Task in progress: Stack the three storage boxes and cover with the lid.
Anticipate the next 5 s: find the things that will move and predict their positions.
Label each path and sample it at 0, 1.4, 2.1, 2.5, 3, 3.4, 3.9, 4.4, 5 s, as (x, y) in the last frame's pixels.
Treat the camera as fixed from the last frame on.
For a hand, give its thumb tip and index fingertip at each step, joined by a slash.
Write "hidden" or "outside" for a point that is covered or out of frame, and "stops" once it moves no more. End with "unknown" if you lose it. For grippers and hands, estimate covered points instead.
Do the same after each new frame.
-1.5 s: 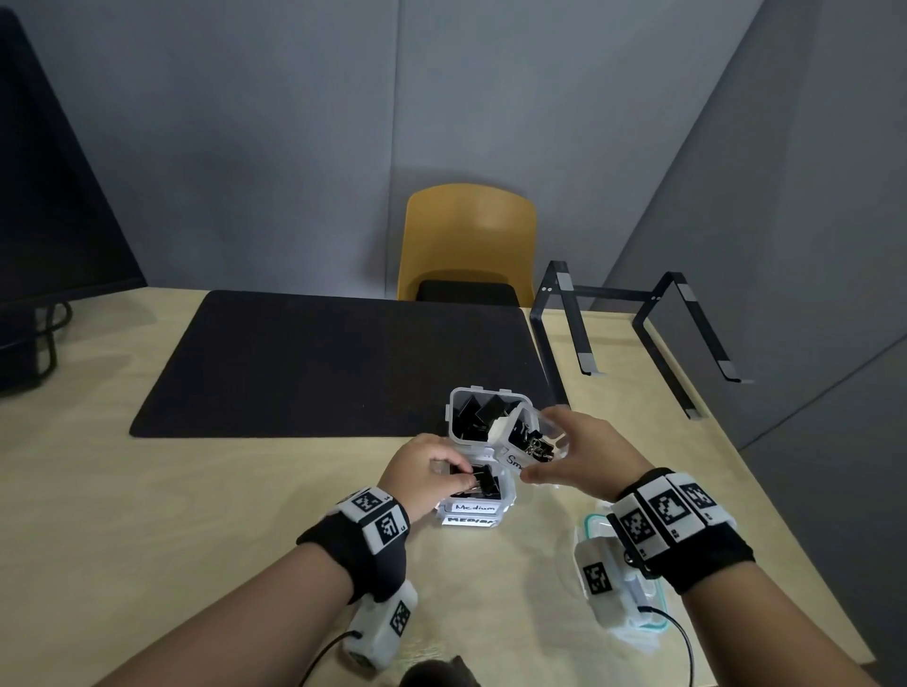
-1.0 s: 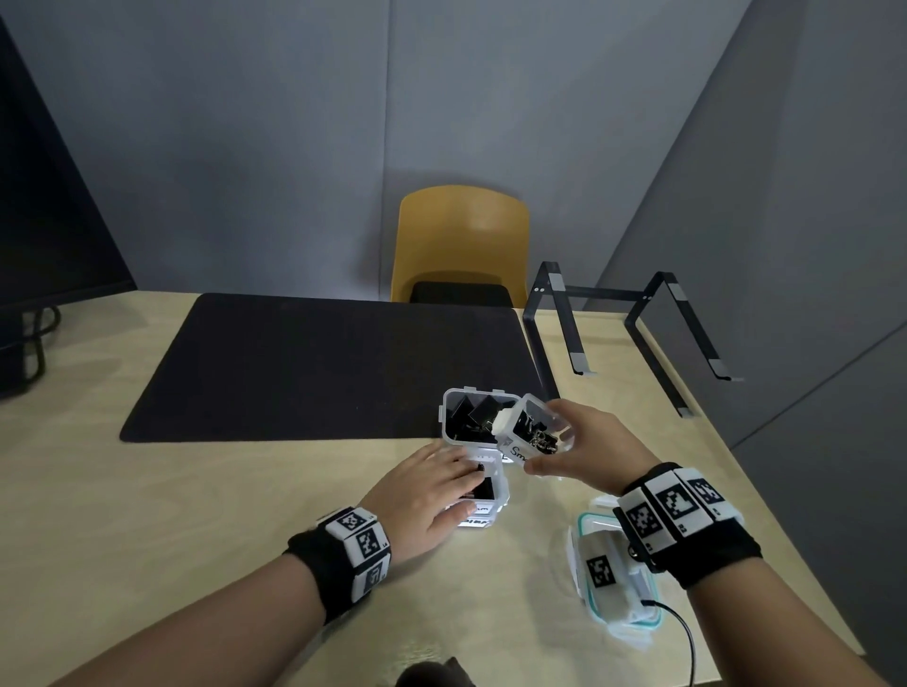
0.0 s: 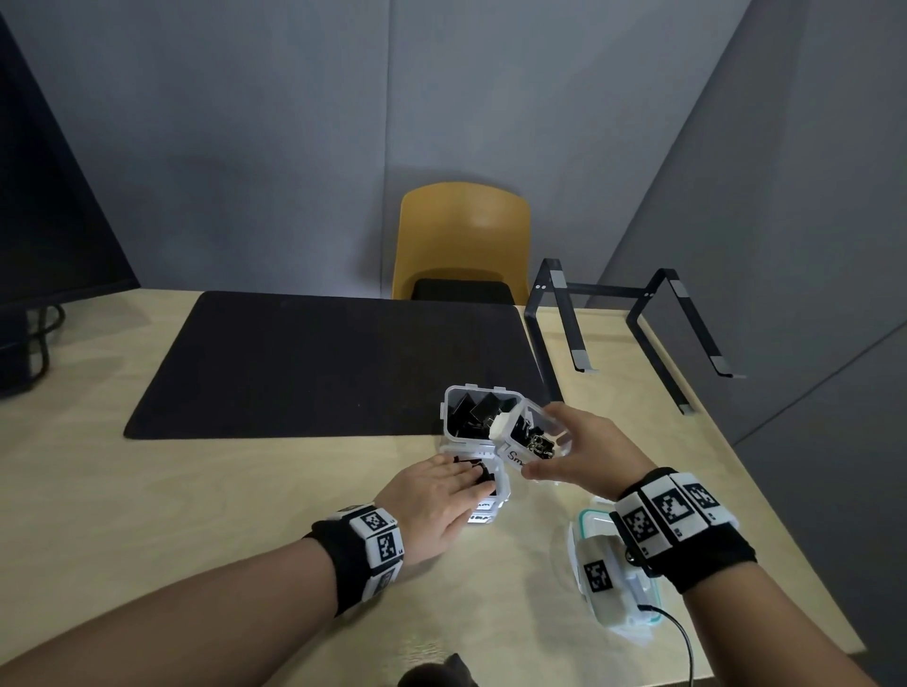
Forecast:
clear box of binder clips labeled Small: (530, 436) (472, 464) stops
left hand: (471, 507)/(491, 490) (472, 508)/(462, 446) (446, 497)/(444, 444) (429, 470)/(443, 454) (425, 442)/(443, 427) (491, 479)/(479, 413) (490, 485)/(485, 426) stops
right hand: (520, 469)/(533, 413) (479, 496)/(465, 423) (483, 490)/(471, 420) (484, 491)/(471, 419) (483, 492)/(470, 418) (486, 468)/(490, 430) (491, 465)/(497, 462) (493, 460)/(509, 462) (500, 455)/(520, 460)

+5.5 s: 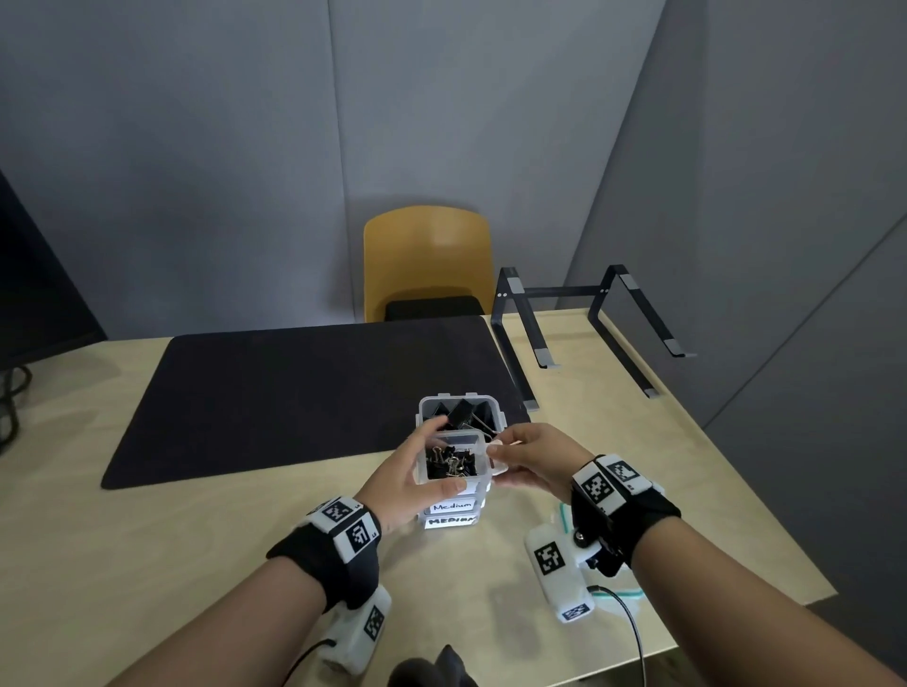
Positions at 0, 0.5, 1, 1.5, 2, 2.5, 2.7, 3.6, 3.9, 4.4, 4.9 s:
small clear square lid: hidden hidden hidden hidden hidden (495, 426) (462, 444) (449, 453) stops
left hand: (467, 483)/(447, 418) (462, 484)/(449, 434) (460, 495)/(447, 449) (460, 496)/(447, 450) (459, 498)/(447, 451) (460, 498)/(447, 449) (459, 496)/(451, 446) (442, 498)/(431, 449) (420, 485)/(427, 445) (442, 457)/(434, 421) (446, 453)/(445, 435)
right hand: (488, 453)/(491, 453) (586, 508)/(592, 491) (574, 537)/(612, 511) (580, 535)/(611, 500) (574, 530)/(607, 496) (491, 462)/(503, 384) (469, 485)/(457, 399) (467, 474)/(429, 423) (468, 474)/(432, 422) (467, 473)/(429, 423) (466, 454)/(475, 440)

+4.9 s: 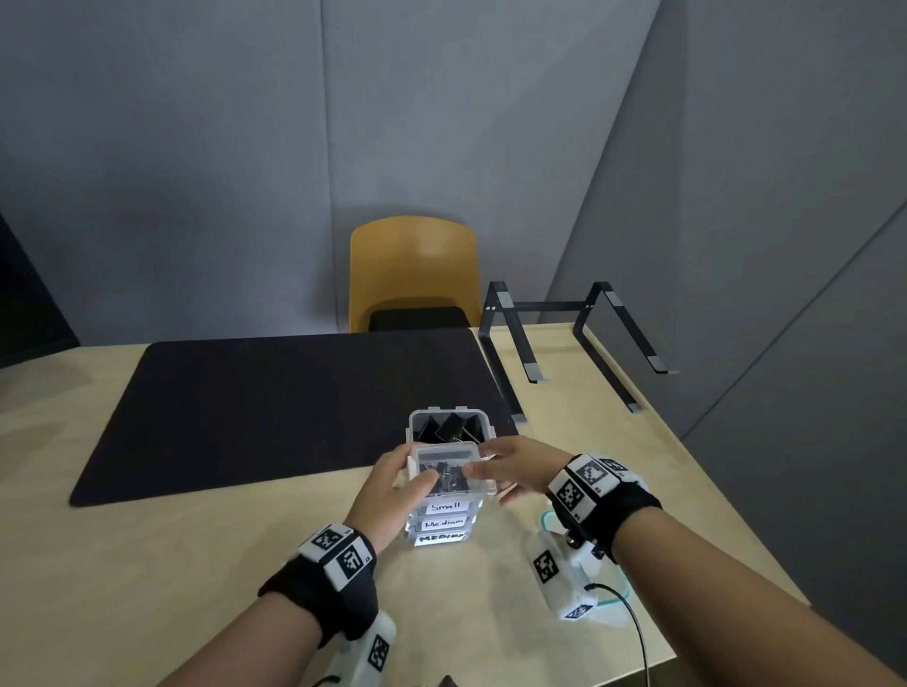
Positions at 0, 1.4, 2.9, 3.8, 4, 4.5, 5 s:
teal-rimmed lid with yellow sticker: (584, 562) (574, 550) (483, 371) (455, 424) (454, 426) (451, 424) (452, 414)
left hand: (440, 470)/(439, 451) (440, 479)/(444, 466) (437, 380)/(444, 372) (428, 441)/(414, 429) (428, 440)/(415, 431) (429, 438)/(408, 427) (425, 415)/(405, 416)
right hand: (460, 470)/(468, 456) (521, 554)/(556, 515) (496, 349)/(505, 348) (480, 430)/(491, 418) (479, 432)/(488, 420) (463, 442)/(460, 417) (458, 457)/(453, 414)

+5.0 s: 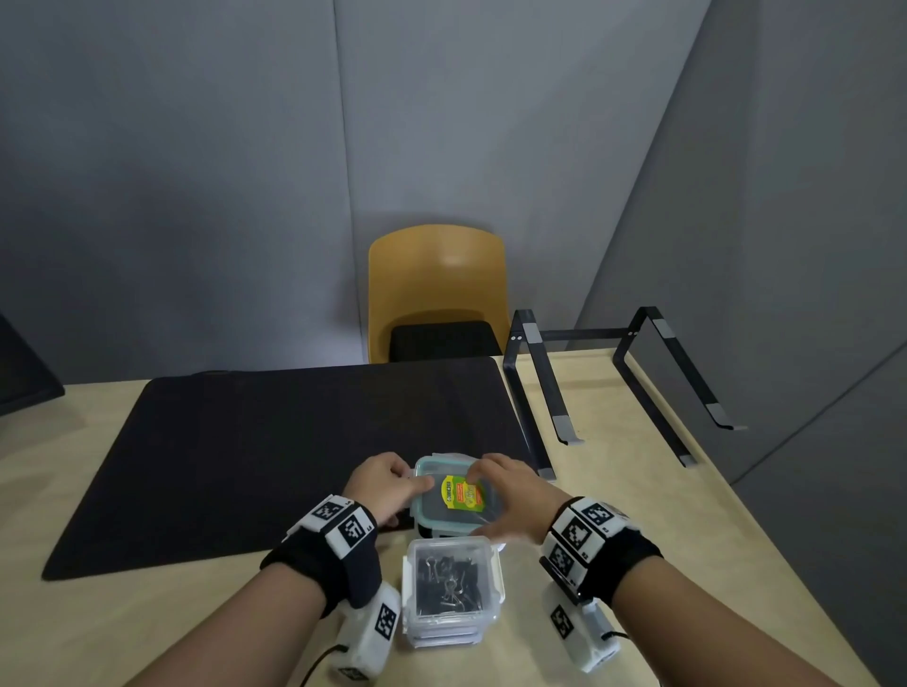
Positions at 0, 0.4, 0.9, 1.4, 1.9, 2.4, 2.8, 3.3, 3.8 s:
left hand: (432, 479)/(410, 481) (440, 499)/(406, 494) (441, 500)/(408, 499) (441, 499)/(407, 516) (439, 499)/(417, 490) (439, 497)/(430, 485) (439, 497)/(430, 481) stops
right hand: (469, 539)/(466, 479) (479, 540)/(476, 489) (477, 533)/(467, 486) (482, 536)/(455, 500) (491, 511)/(513, 493) (496, 517)/(498, 508) (474, 544)/(474, 459) (471, 536)/(472, 456) (464, 537)/(444, 456)

